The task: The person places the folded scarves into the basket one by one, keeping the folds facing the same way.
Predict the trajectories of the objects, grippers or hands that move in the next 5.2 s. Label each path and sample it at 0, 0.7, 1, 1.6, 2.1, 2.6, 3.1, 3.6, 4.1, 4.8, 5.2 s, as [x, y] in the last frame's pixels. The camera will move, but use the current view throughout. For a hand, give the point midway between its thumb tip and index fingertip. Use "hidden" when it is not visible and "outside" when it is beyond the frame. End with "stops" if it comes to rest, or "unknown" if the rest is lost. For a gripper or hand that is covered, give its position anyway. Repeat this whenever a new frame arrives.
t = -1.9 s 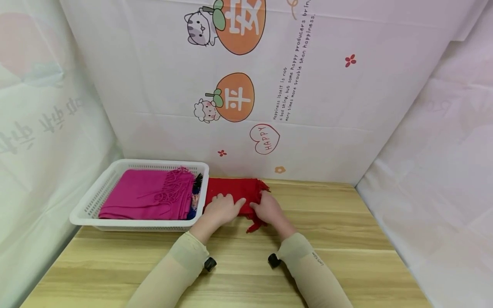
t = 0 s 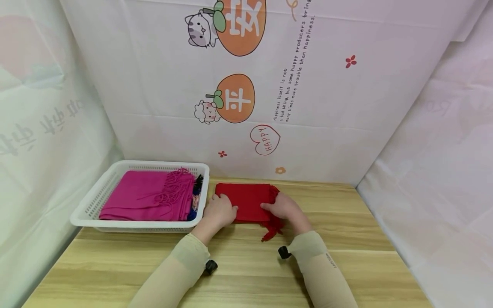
folded red fringed scarf: [246, 203] [246, 203] [248, 205] [251, 211] [252, 211] [251, 210] [251, 210] [252, 210] stops
left hand: [234, 200] [232, 201] [232, 201] [236, 212] [236, 212] [236, 210] [234, 204] [233, 202] [234, 201] [238, 202] [237, 197]
right hand: [273, 203] [273, 198] [274, 202] [276, 209] [275, 206] [274, 205] [274, 203] [275, 204] [276, 199] [278, 195] [279, 193]

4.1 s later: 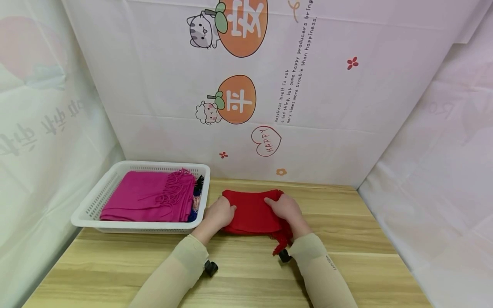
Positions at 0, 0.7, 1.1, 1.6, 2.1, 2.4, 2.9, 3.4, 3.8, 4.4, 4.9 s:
folded red fringed scarf: [253, 212] [255, 212] [256, 211] [255, 208] [253, 206] [252, 205] [249, 204] [245, 203] [240, 202] [234, 201] [228, 200]
left hand: [235, 203] [239, 203] [238, 199] [238, 197] [236, 195] [235, 193] [231, 192] [224, 188] [220, 187] [212, 187] [207, 186]
right hand: [277, 200] [279, 196] [280, 194] [279, 191] [279, 188] [279, 188] [275, 188] [273, 186] [269, 186] [261, 188] [257, 189]

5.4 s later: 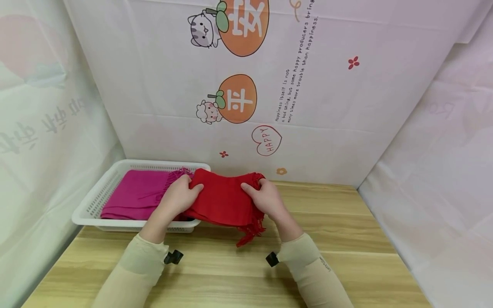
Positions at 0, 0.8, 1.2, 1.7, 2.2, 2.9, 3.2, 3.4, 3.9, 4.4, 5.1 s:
folded red fringed scarf: [223, 199] [217, 198] [212, 197] [206, 195] [199, 194] [189, 192] [185, 191] [182, 190] [174, 188] [165, 187] [156, 188]
left hand: [202, 187] [193, 185] [189, 185] [182, 184] [176, 183] [166, 181] [161, 178] [159, 177] [151, 174] [141, 175] [131, 175]
right hand: [252, 188] [246, 186] [242, 185] [236, 183] [229, 181] [219, 180] [216, 179] [213, 178] [206, 175] [196, 176] [188, 176]

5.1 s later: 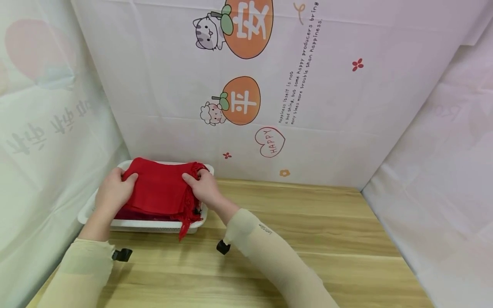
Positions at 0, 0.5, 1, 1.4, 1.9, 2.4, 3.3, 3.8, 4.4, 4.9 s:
left hand: [136, 175] [130, 174] [128, 175] [127, 177] [128, 177] [129, 180] [134, 185] [152, 181] [156, 184] [157, 187]
right hand: [192, 176] [187, 176] [186, 178] [186, 176] [186, 176] [187, 177] [190, 179] [177, 182] [170, 186] [172, 191]

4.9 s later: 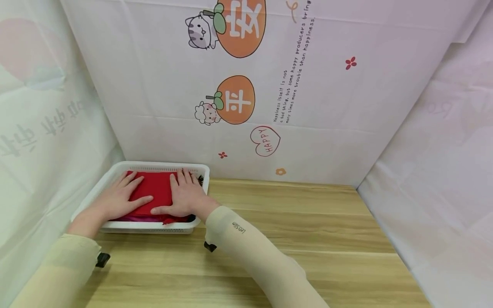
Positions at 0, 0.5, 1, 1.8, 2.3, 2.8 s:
left hand: [152, 188] [152, 189] [152, 196] stops
right hand: [167, 191] [168, 195] [171, 198] stops

